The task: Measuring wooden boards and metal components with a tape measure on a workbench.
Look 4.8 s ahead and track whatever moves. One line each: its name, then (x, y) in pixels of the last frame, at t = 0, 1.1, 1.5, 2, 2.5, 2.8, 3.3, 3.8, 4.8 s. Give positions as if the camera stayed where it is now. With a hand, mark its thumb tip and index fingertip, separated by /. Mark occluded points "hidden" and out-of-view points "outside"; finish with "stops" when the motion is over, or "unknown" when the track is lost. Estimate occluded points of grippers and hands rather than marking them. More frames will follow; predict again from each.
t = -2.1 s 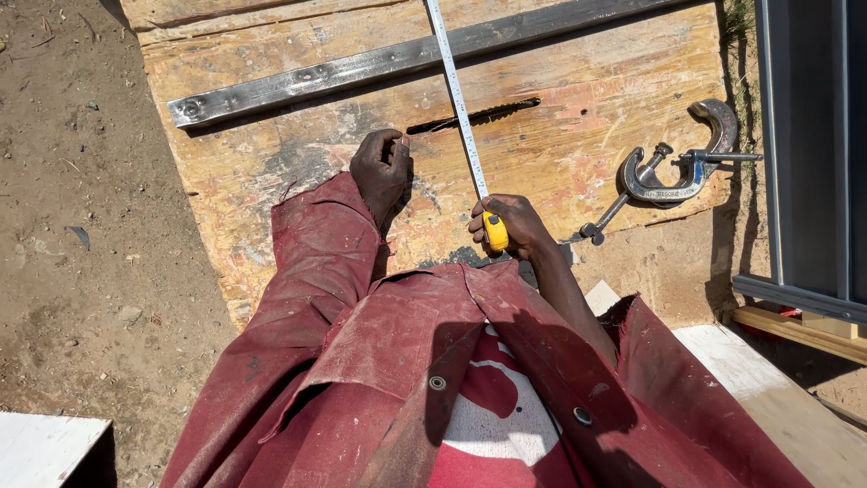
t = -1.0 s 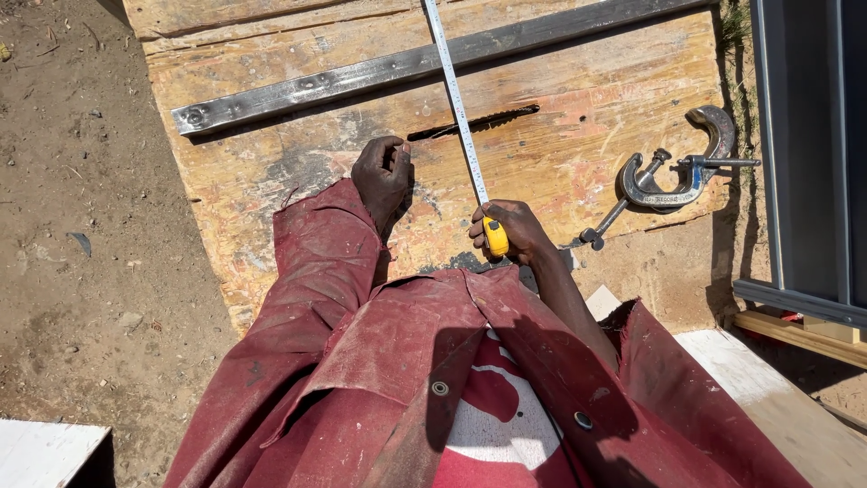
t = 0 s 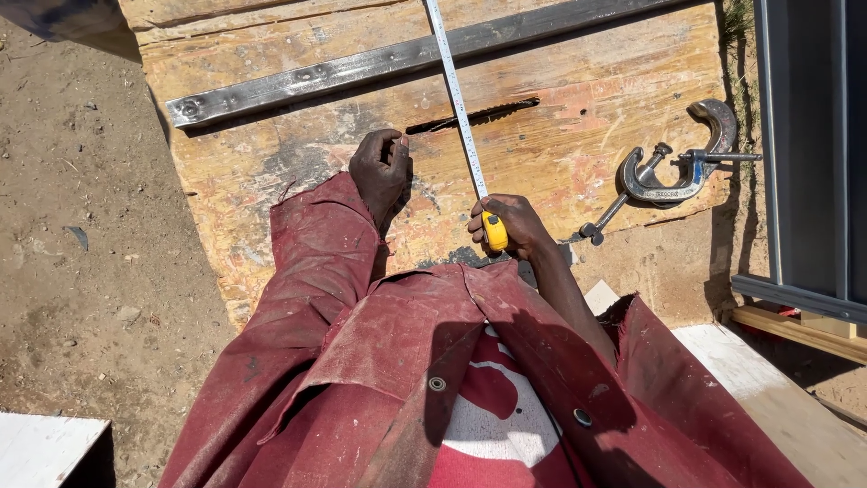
yellow tape measure: (494, 230) (496, 231) (496, 231) (496, 231) (496, 231) (496, 231) (496, 230) (495, 230) (488, 186)
left hand: (400, 135)/(399, 135) (403, 136)/(400, 136) (402, 136)/(400, 135) (403, 136)/(400, 136) (402, 136)/(400, 136) (402, 136)/(401, 135) (418, 137)/(418, 144) (479, 171)/(476, 190) (467, 157)/(472, 157)
right hand: (483, 200)/(474, 212) (484, 199)/(475, 212) (484, 200)/(476, 212) (484, 200)/(475, 212) (483, 200)/(475, 212) (483, 201)/(474, 213) (483, 199)/(475, 212) (481, 202)/(472, 215) (475, 160)/(467, 172)

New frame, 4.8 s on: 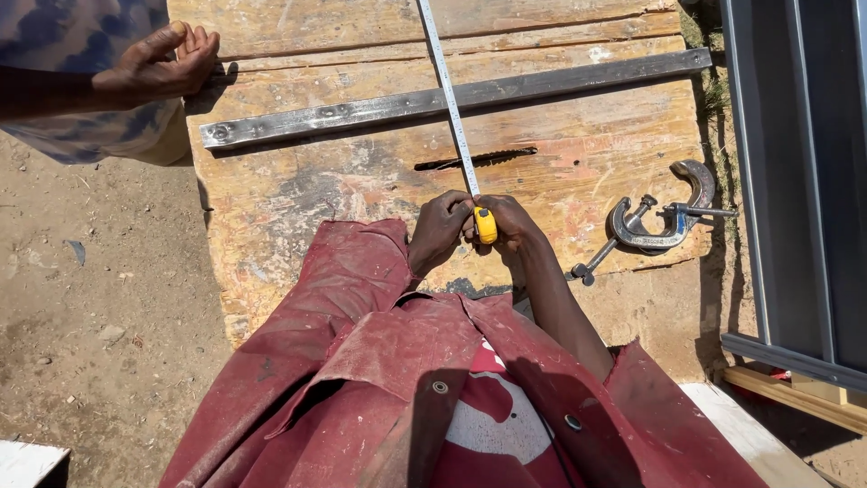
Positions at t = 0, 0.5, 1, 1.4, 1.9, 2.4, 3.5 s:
left hand: (467, 197)/(472, 198) (470, 195)/(476, 188) (460, 176)/(467, 170) outside (421, 92)/(410, 60) (356, 180)/(345, 170) (358, 176)/(347, 168)

